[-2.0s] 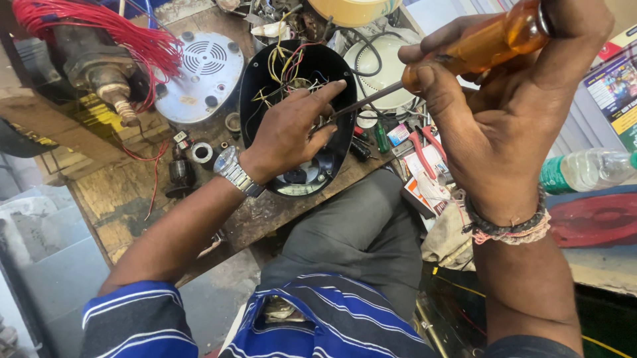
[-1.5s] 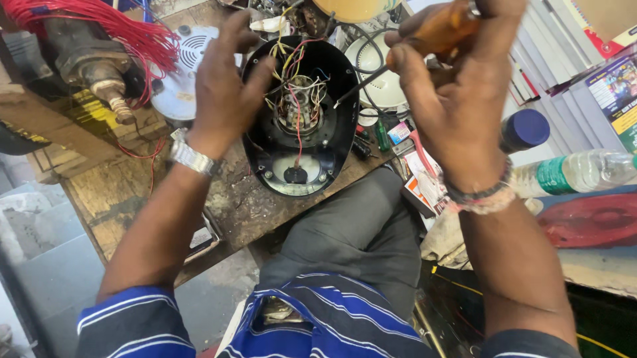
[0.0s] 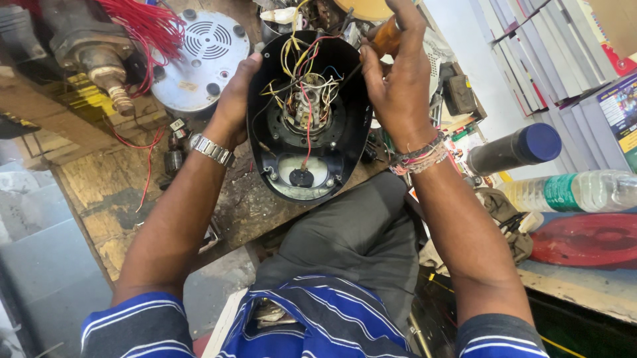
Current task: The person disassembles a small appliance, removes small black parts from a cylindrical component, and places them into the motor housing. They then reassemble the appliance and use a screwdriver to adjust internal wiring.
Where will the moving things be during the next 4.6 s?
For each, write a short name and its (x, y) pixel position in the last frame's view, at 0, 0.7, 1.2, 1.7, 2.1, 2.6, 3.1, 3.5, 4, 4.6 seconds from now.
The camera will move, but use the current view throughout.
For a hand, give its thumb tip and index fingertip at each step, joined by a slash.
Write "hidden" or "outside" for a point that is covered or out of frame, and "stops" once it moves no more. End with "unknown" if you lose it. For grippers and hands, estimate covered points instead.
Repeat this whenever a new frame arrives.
orange-handled screwdriver: (372, 52) (363, 56) (365, 60) (364, 52) (376, 50) (366, 60) (389, 70) (506, 152) (469, 199) (445, 224)
left hand: (254, 55)/(280, 59) (254, 56)/(275, 59) (254, 57)/(274, 61) (253, 58)/(266, 65) (256, 54)/(264, 66) (254, 53)/(263, 65) (232, 83)/(240, 87) (292, 187)/(290, 181) (277, 181)/(279, 176) (272, 158)/(273, 153)
right hand: (367, 45)/(396, 7) (352, 57)/(370, 10) (366, 54)/(373, 6) (364, 46)/(383, 4) (384, 36)/(406, 6) (367, 52)/(381, 7) (396, 63)/(421, 28) (545, 177)/(551, 158) (490, 208)/(549, 199) (462, 230)/(505, 215)

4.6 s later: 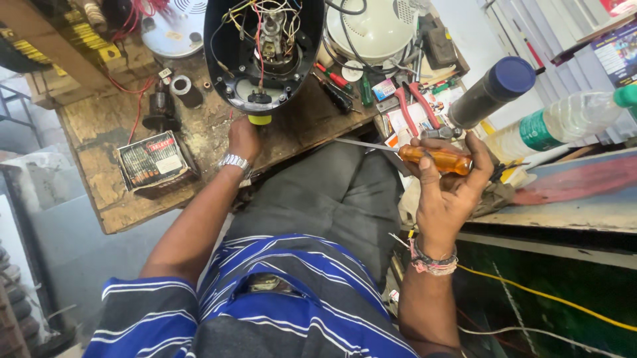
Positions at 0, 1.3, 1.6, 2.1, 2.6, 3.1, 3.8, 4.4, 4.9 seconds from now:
orange-handled screwdriver: (408, 153) (401, 149) (411, 130) (403, 58) (453, 26) (404, 99) (371, 110) (369, 105) hidden
black motor housing with wires: (264, 40) (264, 40) (264, 40) (264, 40) (264, 40) (264, 40) (282, 77) (286, 87) (296, 136)
left hand: (260, 117)/(261, 113) (260, 141)/(269, 122) (269, 131)/(283, 106) (279, 92)/(294, 48) (289, 62)/(310, 13) (215, 48)/(217, 67) (232, 75)/(237, 82) (232, 73)/(238, 79) (228, 122)/(236, 132)
right hand: (424, 159)/(466, 139) (443, 151)/(541, 124) (458, 126)/(560, 98) (430, 71)/outside (482, 23)/outside (384, 100)/(398, 86) (346, 109)/(352, 99) (345, 102)/(353, 91) (336, 153)/(337, 140)

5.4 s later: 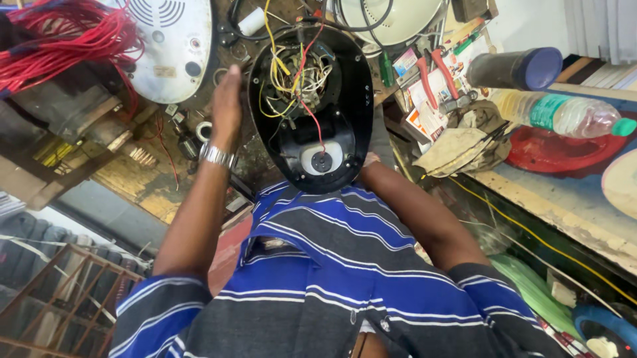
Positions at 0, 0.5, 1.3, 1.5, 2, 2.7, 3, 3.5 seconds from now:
black motor housing with wires: (311, 108) (315, 105) (322, 104) (324, 104) (317, 105) (312, 113) (313, 110) (307, 112)
left hand: (235, 66)/(245, 64) (269, 27)/(281, 38) (266, 28)/(281, 25) (273, 30)/(283, 31) (275, 30)/(283, 36) (283, 34)/(295, 33) (285, 34)/(295, 34) (229, 53)/(237, 63)
right hand: (315, 129)/(307, 116) (358, 92)/(371, 56) (363, 95)/(371, 55) (362, 94)/(372, 54) (361, 97)/(371, 51) (359, 113)/(372, 67) (358, 113)/(373, 68) (364, 102)/(363, 85)

